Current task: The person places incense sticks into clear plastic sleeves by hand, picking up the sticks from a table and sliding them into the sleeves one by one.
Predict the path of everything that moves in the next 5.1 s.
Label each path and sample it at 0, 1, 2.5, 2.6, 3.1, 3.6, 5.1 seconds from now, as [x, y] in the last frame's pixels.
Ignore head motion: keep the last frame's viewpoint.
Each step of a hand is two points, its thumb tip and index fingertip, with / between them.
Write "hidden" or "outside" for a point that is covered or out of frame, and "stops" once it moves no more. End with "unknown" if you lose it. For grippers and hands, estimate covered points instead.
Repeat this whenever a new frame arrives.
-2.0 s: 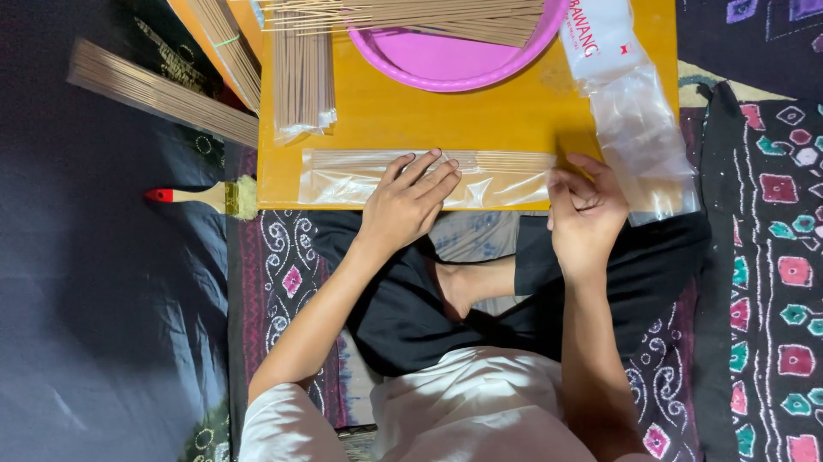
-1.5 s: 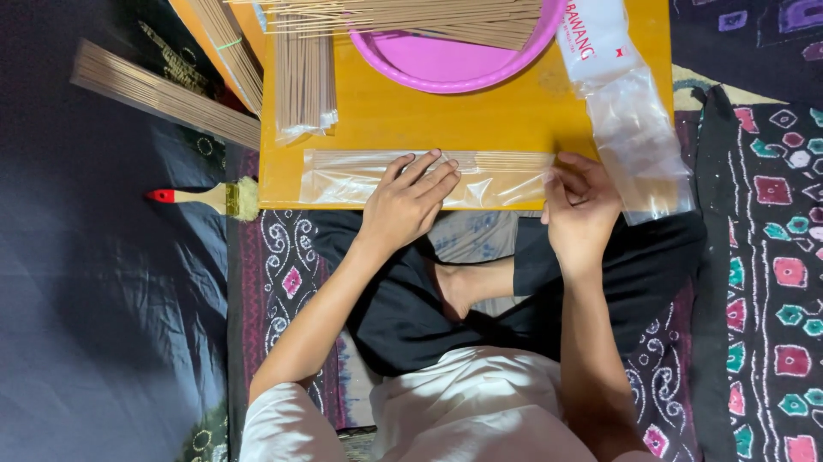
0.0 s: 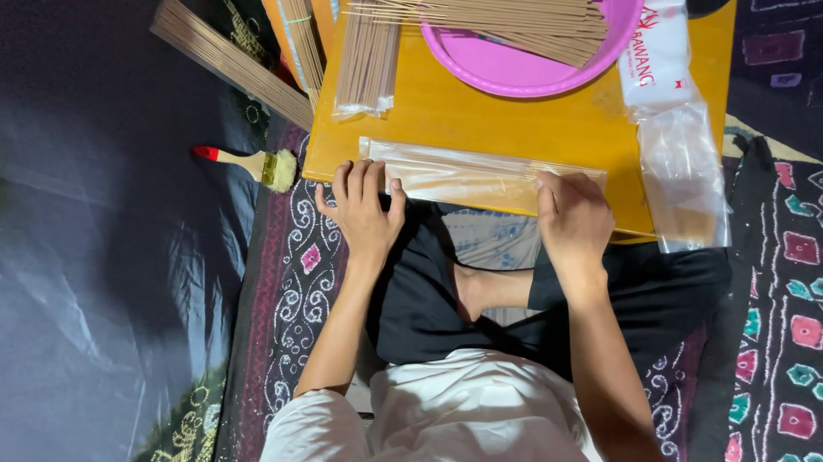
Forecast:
clear plastic sleeve with incense sticks: [480, 177] [494, 183] [498, 183] [497, 184] [493, 182] [492, 179] [496, 161]
left hand: [398, 175]/[384, 160] [465, 197]/[444, 151] [439, 196]/[417, 168] [437, 197]/[416, 165] [433, 196]/[413, 161] [482, 201]/[473, 154] [505, 22]/[511, 14]
right hand: [544, 183]/[539, 177] [516, 196]/[522, 167] [524, 197]/[535, 153] [523, 193]/[536, 155] [519, 194]/[531, 185] [495, 203]/[519, 153] [561, 28]/[552, 27]

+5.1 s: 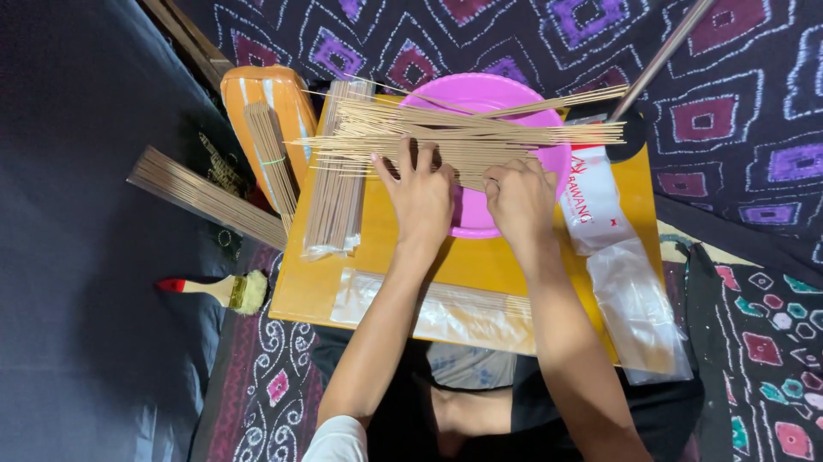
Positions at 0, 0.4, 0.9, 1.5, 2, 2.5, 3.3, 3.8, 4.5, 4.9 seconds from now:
thin brown incense stick: hidden hidden hidden [458, 179] [452, 309] [432, 308] [447, 317] [468, 317] [513, 322] [513, 314]
left hand: [443, 183]/[447, 177] [441, 170]/[448, 164] [428, 161]/[440, 154] [444, 190]/[458, 174] [419, 299]/[411, 284] [428, 310]/[431, 296] [461, 318]/[468, 321] [451, 315]/[459, 313] [448, 312]/[454, 311] [432, 309]/[440, 306]
right hand: [493, 184]/[485, 183] [498, 159]/[494, 157] [479, 141]/[476, 142] [503, 175]/[499, 175] [488, 345]/[482, 320] [497, 326]/[492, 312] [483, 326]/[485, 312] [514, 320]/[505, 303] [528, 321]/[514, 321] [543, 317]/[531, 301]

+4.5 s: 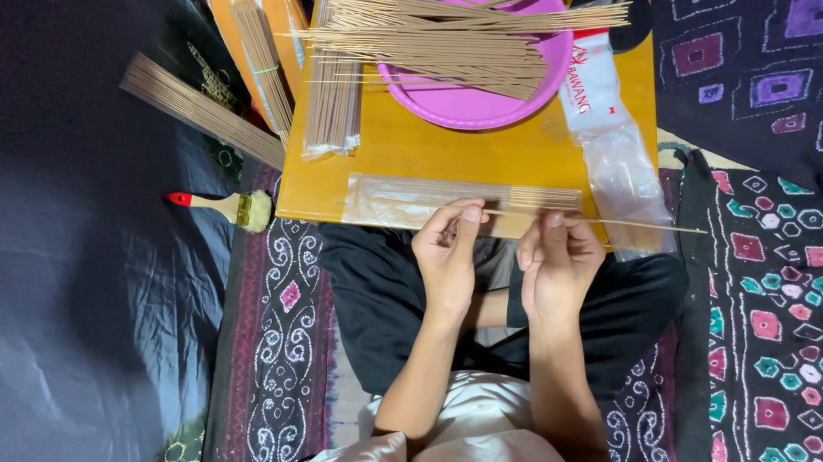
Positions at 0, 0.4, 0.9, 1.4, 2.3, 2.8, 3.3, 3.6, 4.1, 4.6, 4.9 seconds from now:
clear plastic sleeve with incense sticks: [462, 208] [462, 208] [462, 208] [464, 210] [419, 200] [421, 201] [423, 201] [387, 196] [387, 192] [398, 196] [402, 198]
thin brown incense stick: [547, 216] [546, 208] [591, 212] [657, 211] [695, 244] [695, 254] [682, 243] [667, 233] stops
left hand: [479, 207]/[485, 206] [462, 205]/[470, 203] [456, 202]/[466, 202] [471, 215]/[467, 192] [482, 211]/[477, 194] [524, 205]/[521, 200] [520, 207]/[523, 196] [460, 199]/[464, 180] [470, 222]/[471, 214] [499, 218]/[501, 205] [504, 207]/[507, 199]
right hand: [561, 216]/[546, 217] [577, 212]/[564, 196] [589, 212]/[575, 209] [669, 211]/[655, 207] [724, 246]/[684, 230] [710, 250]/[681, 240] [687, 235]/[654, 235] [672, 225]/[651, 247] [683, 228]/[662, 245] [677, 232]/[657, 243] [679, 230]/[658, 237]

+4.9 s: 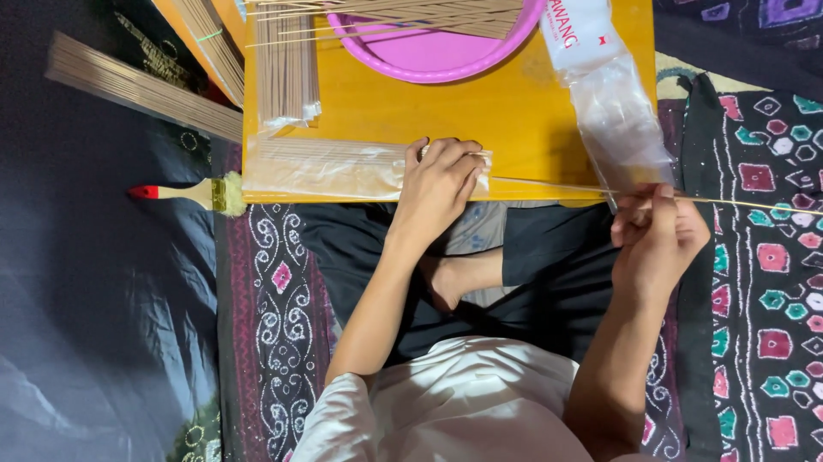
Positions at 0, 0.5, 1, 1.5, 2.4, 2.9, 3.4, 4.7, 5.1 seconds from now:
clear plastic sleeve with incense sticks: [366, 169] [370, 170] [370, 170] [382, 176] [396, 179] stops
thin brown incense stick: [653, 195] [652, 195] [646, 194] [592, 193] [580, 191] [569, 182] [575, 182] [494, 180] [491, 180]
left hand: [475, 173]/[478, 164] [480, 174]/[483, 169] [455, 176]/[460, 164] [401, 185]/[404, 178] [415, 198]/[434, 179] [425, 215]/[430, 175] [425, 198]/[438, 174] stops
right hand: [668, 187]/[645, 195] [673, 188]/[648, 199] [644, 185]/[624, 195] [588, 184]/[576, 205] [573, 181]/[563, 195] [621, 177]/[601, 178] [622, 179]/[603, 180] [599, 190]/[576, 180] [604, 189]/[577, 183]

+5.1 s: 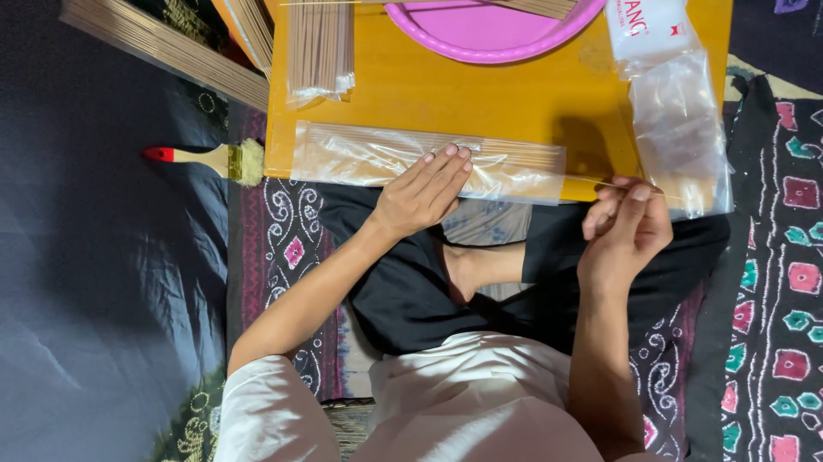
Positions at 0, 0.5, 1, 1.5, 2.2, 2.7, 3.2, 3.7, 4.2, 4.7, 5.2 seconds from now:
thin brown incense stick: [527, 171] [516, 164] [488, 160] [470, 158] [457, 159] [436, 155] hidden hidden hidden hidden hidden
right hand: [650, 190]/[620, 181] [642, 176]/[625, 172] [611, 172]/[594, 175] [615, 178]/[600, 176] [593, 171]/[586, 166] [580, 161]/[591, 143] [574, 167]/[587, 140] [563, 168]/[570, 140] [564, 167]/[569, 136] [522, 140]/[514, 129] [512, 141]/[497, 115]

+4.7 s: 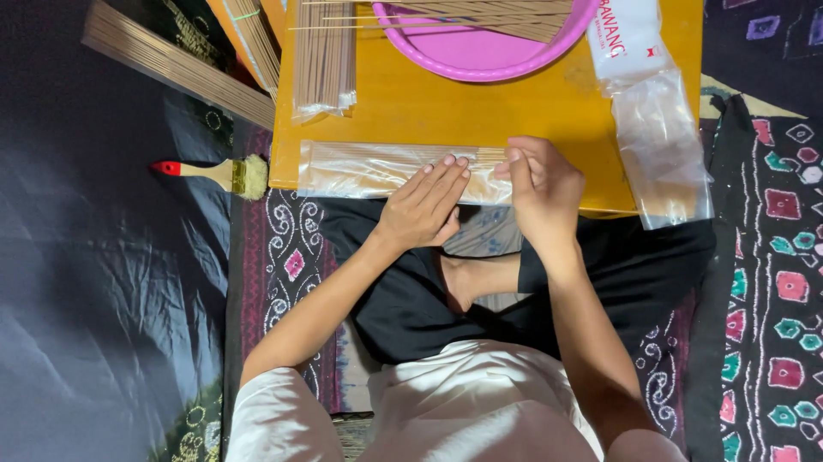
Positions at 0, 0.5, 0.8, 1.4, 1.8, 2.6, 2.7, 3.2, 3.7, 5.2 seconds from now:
clear plastic sleeve with incense sticks: [428, 173] [424, 173] [425, 170] [418, 170] [432, 169] [453, 168] stops
thin brown incense stick: hidden hidden hidden hidden hidden hidden hidden outside [451, 155] [491, 191]
left hand: [457, 206]/[471, 170] [456, 201]/[466, 170] [424, 200]/[425, 165] [318, 171]/[317, 158] [329, 171]/[329, 161] [449, 36]/[460, 24] [451, 26]/[463, 16] outside [407, 149]/[398, 126] [489, 195]/[488, 185]
right hand: [516, 152]/[508, 142] [506, 153]/[492, 129] [508, 149]/[492, 128] [492, 153]/[493, 131] [485, 158]/[489, 135] [503, 35]/[498, 30] [502, 29]/[495, 27] [553, 29]/[551, 7] [534, 181]/[524, 155] [549, 191]/[522, 183]

